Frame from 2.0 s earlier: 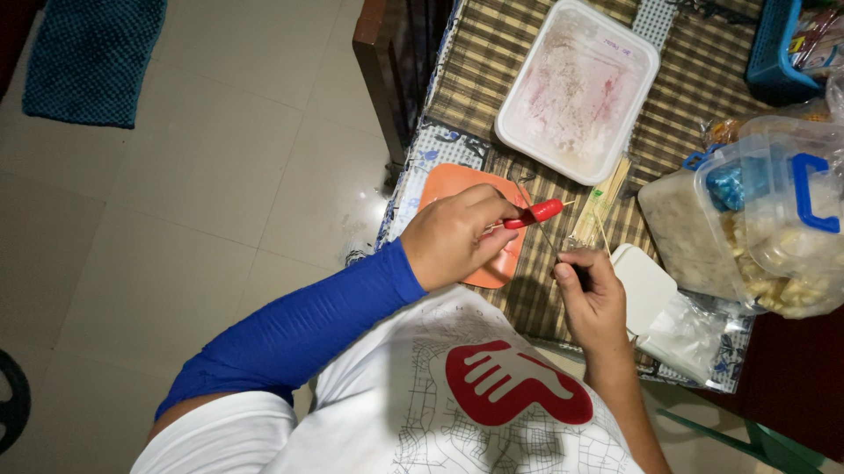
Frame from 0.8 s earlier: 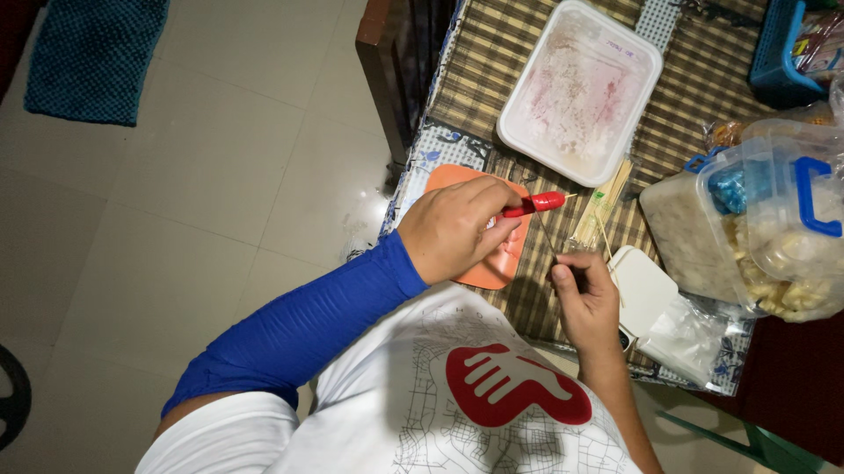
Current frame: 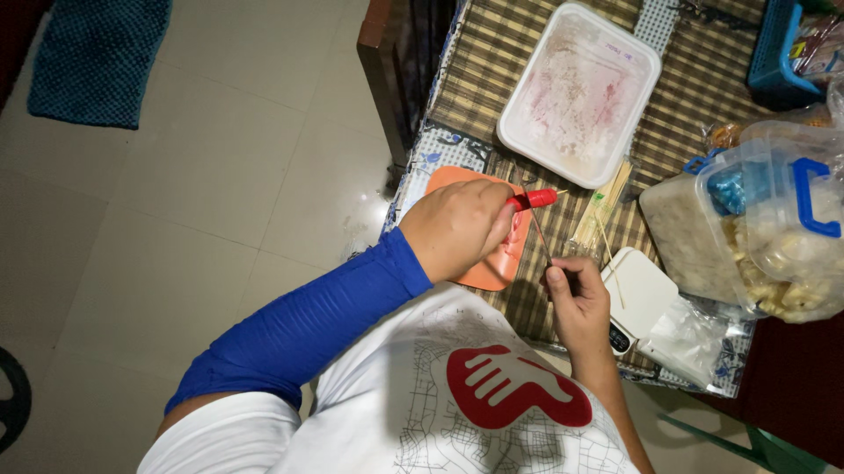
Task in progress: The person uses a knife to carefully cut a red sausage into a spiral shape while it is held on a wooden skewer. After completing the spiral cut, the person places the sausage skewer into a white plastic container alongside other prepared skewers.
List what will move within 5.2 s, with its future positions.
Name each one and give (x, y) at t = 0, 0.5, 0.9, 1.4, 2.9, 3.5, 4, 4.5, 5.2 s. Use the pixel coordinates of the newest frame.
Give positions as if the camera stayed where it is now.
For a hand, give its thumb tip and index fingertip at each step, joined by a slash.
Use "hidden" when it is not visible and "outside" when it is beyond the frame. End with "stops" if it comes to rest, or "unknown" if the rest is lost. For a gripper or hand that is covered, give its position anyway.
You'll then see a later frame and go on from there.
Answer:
red sausage on a wooden skewer: (531, 199) (532, 199) (530, 198) (505, 191) (542, 205) (544, 209) (539, 211) (542, 208) (531, 200)
black-handled kitchen knife: (541, 233) (541, 233) (539, 236) (538, 241) (544, 207) (539, 211) (541, 223) (542, 226) (533, 233)
left hand: (512, 209)/(503, 208) (510, 216)/(508, 201) (503, 226)/(508, 202) (490, 222)/(495, 195) (516, 216)/(523, 226) (517, 221)/(517, 230) (518, 231)/(511, 217) (520, 220)/(516, 211) (502, 230)/(504, 215)
right hand: (552, 272)/(553, 267) (552, 275)/(553, 269) (551, 278)/(550, 277) (540, 279)/(544, 277) (572, 246)/(566, 247) (565, 249)/(561, 247) (562, 257)/(560, 251) (562, 259)/(559, 256) (549, 263)/(550, 266)

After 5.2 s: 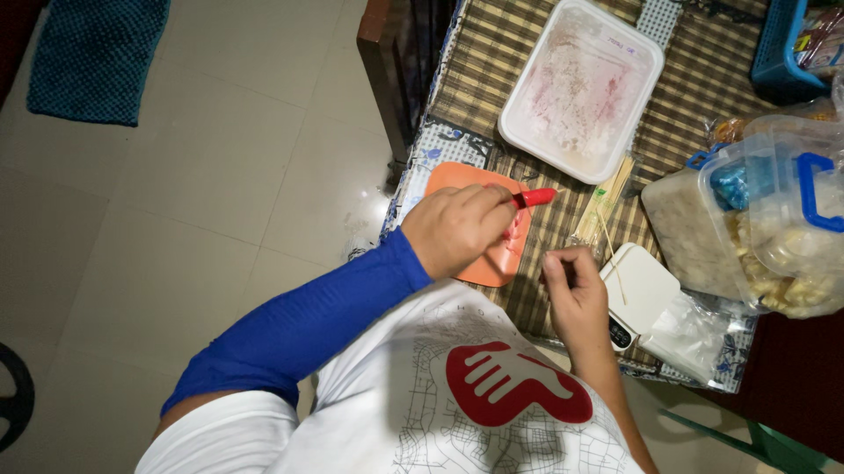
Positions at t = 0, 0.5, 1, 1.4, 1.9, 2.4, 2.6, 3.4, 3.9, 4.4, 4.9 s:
black-handled kitchen knife: (533, 232) (632, 182) (653, 146) (630, 136) (537, 199) (535, 204) (535, 210) (539, 221) (540, 223) (542, 223) (641, 170)
left hand: (501, 229)/(504, 213) (511, 232)/(503, 212) (522, 229)/(520, 196) (510, 214)/(520, 223) (509, 209)/(521, 234) (515, 214)/(521, 239) (517, 221)/(522, 225) (515, 232)/(515, 210) (514, 225)/(502, 212) (506, 230)/(501, 222) (509, 239)/(505, 218)
right hand: (549, 262)/(550, 265) (575, 215)/(570, 220) (584, 189)/(581, 193) (626, 197)/(595, 186) (569, 240)/(560, 239) (566, 243)/(560, 241) (564, 246)/(559, 242) (564, 253)/(560, 249) (566, 258)/(562, 253) (568, 256)/(563, 257) (587, 213)/(583, 218)

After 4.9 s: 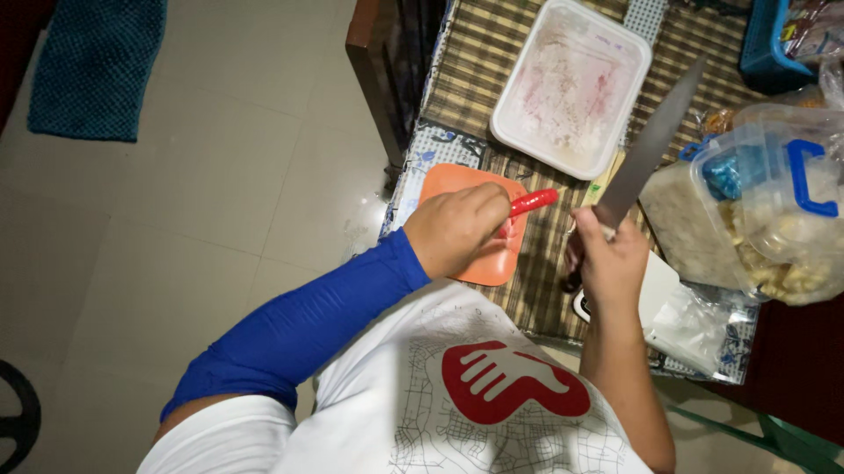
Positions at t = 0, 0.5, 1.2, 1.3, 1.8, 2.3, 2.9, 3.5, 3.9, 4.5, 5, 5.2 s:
red sausage on a wooden skewer: (531, 201) (530, 205) (527, 190) (527, 193) (526, 196) (521, 195) (522, 192) (524, 188) (521, 185) (522, 180) stops
black-handled kitchen knife: (636, 169) (618, 141) (526, 203) (527, 203) (524, 208) stops
left hand: (504, 240)/(499, 219) (507, 232)/(503, 201) (497, 203)/(504, 225) (497, 206)/(502, 230) (503, 208)/(504, 222) (498, 211)/(495, 209) (496, 209)/(492, 198) (498, 206)/(489, 198) (498, 203)/(488, 193) (505, 202)/(489, 188) (501, 194)/(490, 182) (500, 195)/(487, 187)
right hand: (583, 213)/(579, 218) (563, 188)/(563, 195) (554, 227)/(547, 232) (555, 227)/(549, 232) (548, 231)/(545, 231) (543, 236)/(542, 236) (539, 242)/(539, 238) (541, 247)/(539, 245) (540, 247)/(538, 246) (538, 248)/(533, 247) stops

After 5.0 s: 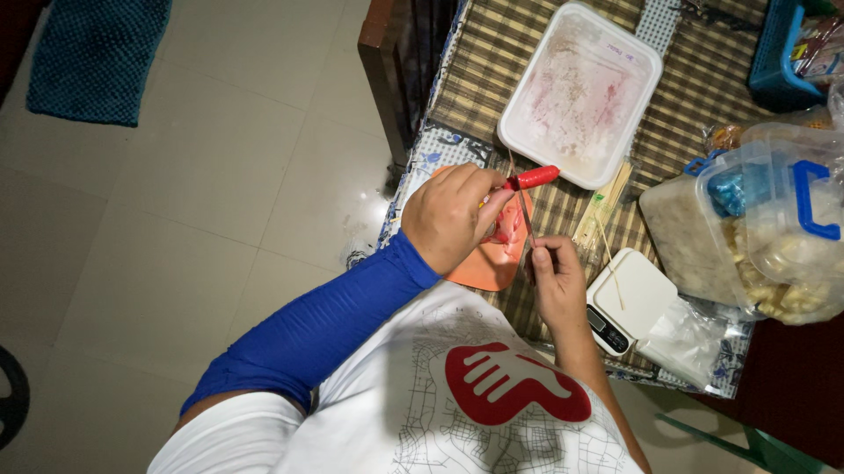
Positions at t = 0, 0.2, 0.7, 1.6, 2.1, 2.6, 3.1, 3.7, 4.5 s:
red sausage on a wooden skewer: (533, 178) (532, 176) (528, 171) (546, 204) (542, 190) (545, 194) (545, 195) (545, 187) (531, 188)
black-handled kitchen knife: (525, 215) (525, 214) (523, 218) (661, 148) (535, 202) (533, 204) (533, 214) (533, 214) (564, 210)
left hand: (509, 196)/(498, 183) (508, 197)/(495, 188) (501, 193)/(488, 187) (515, 224)/(513, 200) (508, 209)/(517, 212) (513, 212)/(515, 213) (510, 211)/(516, 212) (505, 207)/(505, 198) (496, 210)/(497, 203)
right hand: (539, 250)/(533, 249) (538, 251)/(533, 249) (535, 254)/(531, 255) (586, 191)/(582, 199) (567, 235)/(551, 236) (559, 232)/(548, 234) (553, 239)/(550, 235) (549, 242)/(545, 239) (567, 247)/(545, 244)

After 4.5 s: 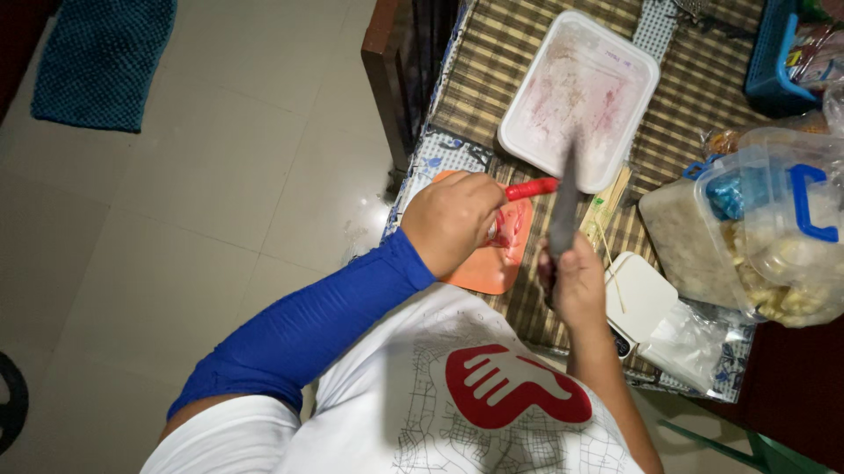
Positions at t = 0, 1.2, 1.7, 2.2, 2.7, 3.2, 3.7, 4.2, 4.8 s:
red sausage on a wooden skewer: (530, 188) (549, 189) (548, 188) (547, 185) (547, 182) (547, 170) (546, 155) (544, 159) (550, 171)
black-handled kitchen knife: (564, 211) (540, 199) (537, 197) (535, 198) (535, 202) (535, 207) (537, 205) (541, 210) (544, 206)
left hand: (496, 210)/(496, 203) (518, 216)/(513, 223) (520, 215)/(518, 225) (507, 211)/(511, 221) (508, 208)/(507, 205) (504, 199)/(502, 191) (505, 190)/(511, 173) (495, 213)/(512, 173) (503, 217)/(521, 182)
right hand: (567, 248)/(545, 244) (568, 227)/(552, 228) (563, 225)/(549, 226) (558, 229)/(545, 228) (555, 236)/(546, 233) (552, 240)/(543, 237) (554, 239)/(544, 237) (558, 242)/(552, 243) (565, 243)/(549, 245)

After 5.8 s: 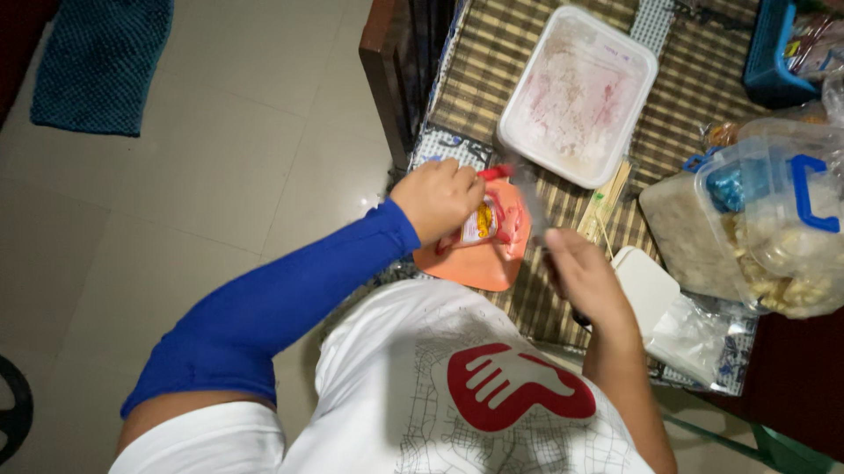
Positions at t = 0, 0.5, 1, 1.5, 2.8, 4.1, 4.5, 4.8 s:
red sausage on a wooden skewer: (492, 174) (547, 200) (557, 187) (563, 185) (564, 192) (559, 176) (553, 169) (548, 167)
black-handled kitchen knife: (539, 224) (643, 146) (579, 190) (547, 192) (549, 199) (542, 204) stops
left hand: (467, 204)/(472, 187) (511, 238)/(512, 216) (506, 217)/(509, 232) (515, 215)/(516, 231) (518, 222)/(518, 226) (508, 211)/(508, 201) (499, 221)/(496, 210) (497, 223)/(497, 197)
right hand: (550, 233)/(539, 252) (587, 191)/(584, 198) (605, 220)/(579, 224) (578, 231)/(560, 232) (577, 240)/(554, 239) (565, 244)/(558, 237) stops

